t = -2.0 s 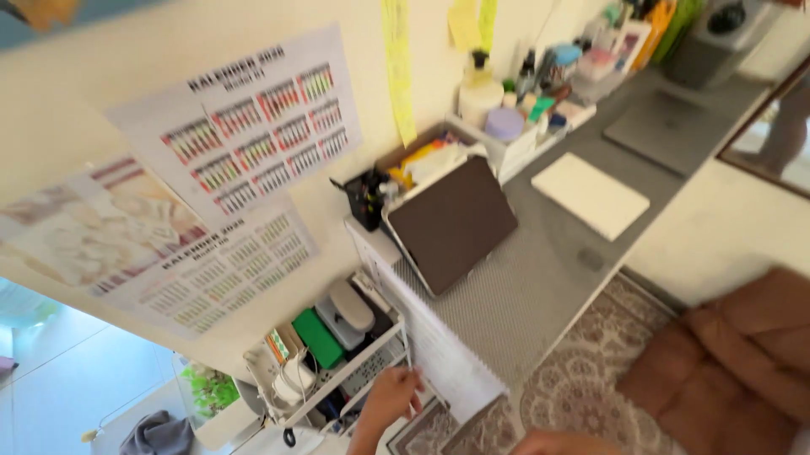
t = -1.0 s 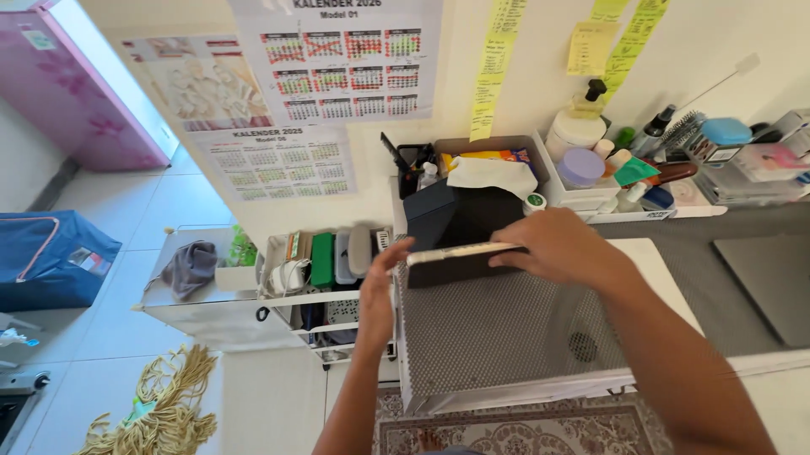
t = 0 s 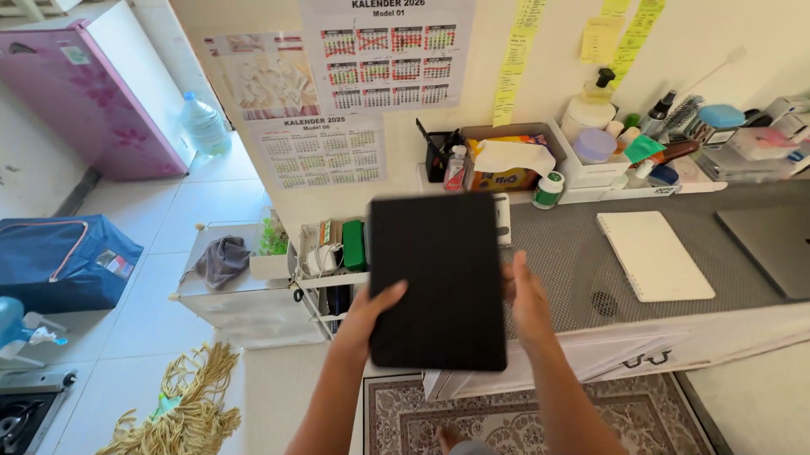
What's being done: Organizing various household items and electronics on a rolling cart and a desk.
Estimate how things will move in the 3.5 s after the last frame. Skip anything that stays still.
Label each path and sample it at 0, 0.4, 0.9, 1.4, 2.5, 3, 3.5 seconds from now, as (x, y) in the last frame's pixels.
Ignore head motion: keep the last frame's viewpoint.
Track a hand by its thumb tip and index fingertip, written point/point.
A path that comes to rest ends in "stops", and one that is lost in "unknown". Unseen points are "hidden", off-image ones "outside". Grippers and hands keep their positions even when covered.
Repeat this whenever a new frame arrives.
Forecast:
tablet in black cover: (437, 282) (321, 370) outside outside outside outside outside
white folding tablet stand: (502, 220) (485, 222) (326, 263) (74, 359) outside outside outside
left hand: (401, 288)/(405, 275) (293, 399)/(291, 382) outside outside outside unknown
right hand: (525, 256)/(498, 263) (467, 240)/(504, 218) (334, 269)/(368, 239) (118, 369)/(140, 325) outside outside outside

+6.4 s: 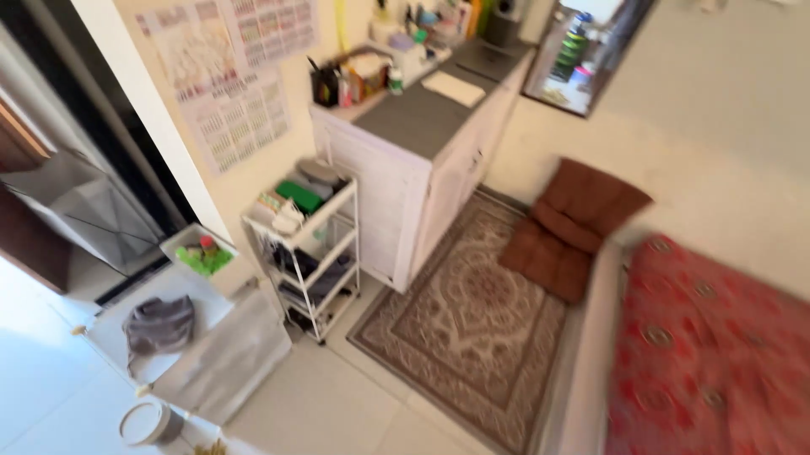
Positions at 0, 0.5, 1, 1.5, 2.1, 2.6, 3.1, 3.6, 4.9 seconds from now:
white spiral notebook: (453, 88) (453, 88) (462, 89) (463, 83) (480, 70) (493, 60) (514, 52) (449, 73) (471, 44)
brown leather notebook: hidden outside outside outside outside outside (508, 26) (462, 79) (469, 46)

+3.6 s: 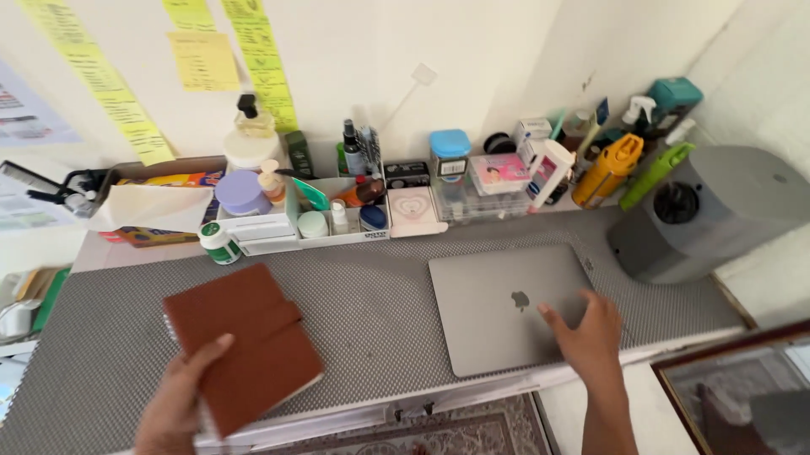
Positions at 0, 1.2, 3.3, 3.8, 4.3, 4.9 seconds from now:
brown leather notebook: (243, 345) (205, 329) stops
silver MacBook laptop: (516, 307) (519, 308) hidden hidden hidden (514, 285)
left hand: (222, 340)/(230, 335) (488, 326)/(438, 291) unknown
right hand: (544, 308)/(567, 301) (574, 287)/(606, 286) (502, 278)/(502, 267) (512, 247)/(516, 244) (595, 400)/(594, 381) (588, 295)/(592, 293)

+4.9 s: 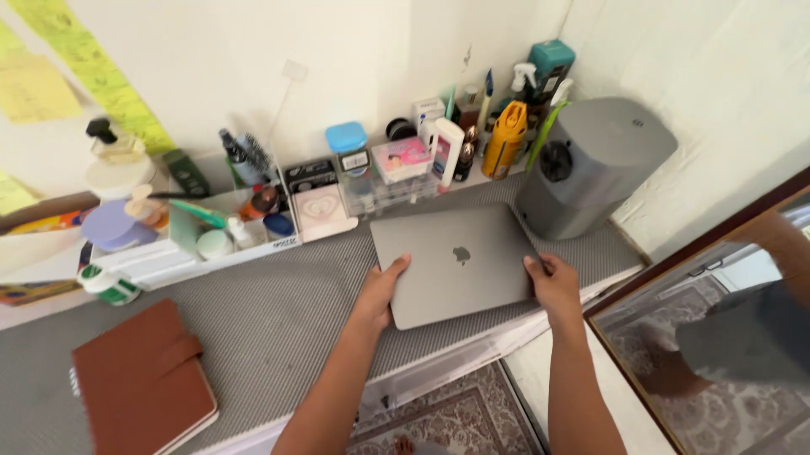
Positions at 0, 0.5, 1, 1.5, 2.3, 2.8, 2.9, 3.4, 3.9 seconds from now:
white spiral notebook: (75, 382) (75, 382) (75, 382) (86, 389) outside outside outside hidden hidden
brown leather notebook: (143, 382) (143, 382) (143, 382) (153, 379) (40, 442) outside outside hidden hidden
left hand: (406, 257)/(411, 261) (417, 260)/(414, 290) (426, 268)/(403, 291) (201, 357)/(58, 431) (29, 447)/(35, 429) outside outside unknown
right hand: (528, 258)/(533, 255) (533, 255)/(542, 250) (542, 254)/(558, 251) (390, 292)/(400, 262) (174, 378)/(189, 358) outside outside unknown

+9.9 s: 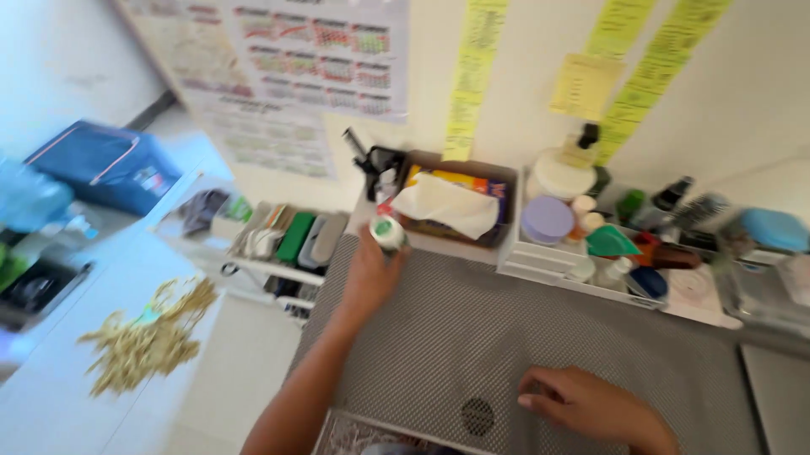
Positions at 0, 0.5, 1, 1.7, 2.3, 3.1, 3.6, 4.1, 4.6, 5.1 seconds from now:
small green and white jar: (386, 234) (367, 187) (373, 191) (370, 195) stops
round bristle hairbrush: (700, 212) (700, 212) (700, 212) (700, 212) (700, 212) (434, 71) (374, 129) (368, 145) stops
spray bottle with black cap: (661, 206) (661, 206) (661, 206) (661, 206) (661, 206) (661, 206) (661, 206) (663, 216) outside outside
left hand: (406, 247)/(380, 222) (377, 205)/(358, 180) (380, 209)/(366, 190) (428, 188)/(420, 137) (471, 230)/(495, 205) (411, 278)/(399, 227) (338, 302)/(327, 266) (337, 278)/(333, 261) (664, 251)/(679, 234) (646, 223)/(645, 210)
right hand: (524, 397)/(524, 401) (523, 397)/(511, 389) (510, 385)/(505, 378) (521, 392)/(516, 387) (634, 351)/(625, 339) (429, 65)/(451, 48) (374, 124)/(385, 93) (658, 189)/(696, 188) outside outside

